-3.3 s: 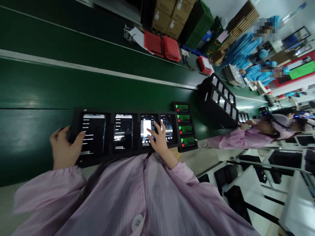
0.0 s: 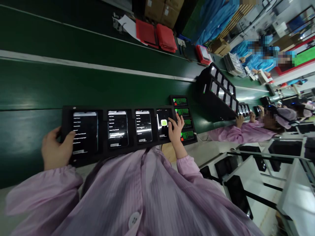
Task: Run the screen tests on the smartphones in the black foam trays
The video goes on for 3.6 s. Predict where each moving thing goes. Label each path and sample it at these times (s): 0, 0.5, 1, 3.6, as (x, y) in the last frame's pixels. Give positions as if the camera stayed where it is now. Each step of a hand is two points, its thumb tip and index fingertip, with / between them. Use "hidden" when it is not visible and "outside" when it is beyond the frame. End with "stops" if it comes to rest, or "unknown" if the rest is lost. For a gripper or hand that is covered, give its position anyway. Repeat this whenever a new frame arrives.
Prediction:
right hand: (168, 122)/(166, 119) (163, 120)/(160, 116) (147, 123)/(144, 118) (145, 126)/(142, 122)

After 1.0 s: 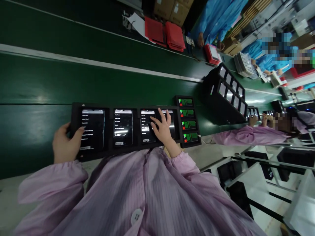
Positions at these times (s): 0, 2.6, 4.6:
black foam tray with four smartphones: (132, 128) (132, 128) (191, 125)
left hand: (80, 126)/(72, 122) (79, 119)/(74, 117) (79, 127)/(73, 122)
right hand: (151, 122)/(149, 117) (149, 125)/(147, 121) (194, 139)/(191, 139)

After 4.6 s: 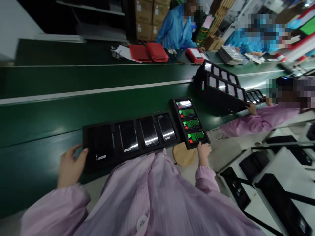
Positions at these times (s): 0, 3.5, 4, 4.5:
left hand: (87, 146)/(82, 144) (96, 148)/(78, 144) (89, 146)/(81, 145) (88, 150)/(86, 145)
right hand: (197, 135)/(195, 137) (139, 138)/(135, 133) (160, 132)/(157, 129) (144, 141)/(140, 139)

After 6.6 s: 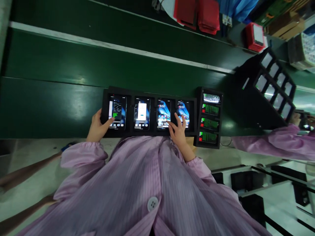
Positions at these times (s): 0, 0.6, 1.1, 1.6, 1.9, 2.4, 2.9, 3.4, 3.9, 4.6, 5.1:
right hand: (170, 125)/(165, 122) (189, 128)/(183, 126) (180, 122)/(177, 118) (182, 121)/(181, 116) (185, 120)/(183, 116) (182, 120)/(182, 115) (183, 120)/(182, 115) (177, 119)/(177, 114) (162, 120)/(161, 115) (167, 119)/(165, 114) (162, 121)/(161, 113)

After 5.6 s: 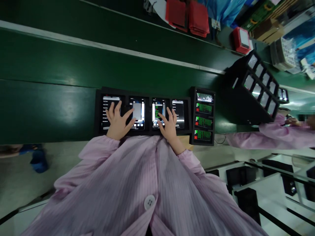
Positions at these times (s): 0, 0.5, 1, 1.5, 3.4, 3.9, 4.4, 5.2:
black foam tray with four smartphones: (147, 114) (147, 114) (147, 114) (147, 114) (160, 119) (187, 116) (205, 114) (206, 113)
left hand: (135, 118)/(134, 110) (132, 116)/(129, 107) (98, 108)/(90, 98) (93, 107)/(92, 103) (105, 111)/(111, 115) (149, 104)/(153, 100) (108, 106)/(107, 105) (127, 119)/(109, 101)
right hand: (157, 120)/(157, 113) (156, 120)/(156, 113) (171, 115)/(170, 111) (173, 112)/(172, 107) (199, 117)/(196, 122) unknown

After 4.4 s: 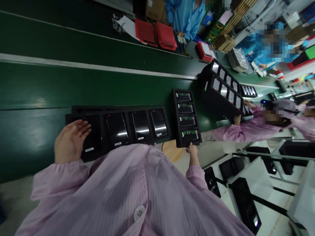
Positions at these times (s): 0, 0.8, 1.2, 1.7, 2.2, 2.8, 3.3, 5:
left hand: (80, 124)/(80, 123) (107, 134)/(84, 118) (104, 133)/(82, 120) (101, 130)/(76, 119) (96, 127)/(71, 118) (93, 127)/(73, 119) (90, 129)/(74, 120) unknown
right hand: (191, 139)/(188, 141) (116, 133)/(118, 127) (122, 134)/(122, 126) (124, 133)/(123, 126) (144, 124)/(145, 123) (141, 125)/(142, 121) (162, 125)/(162, 125) (160, 131)/(156, 129)

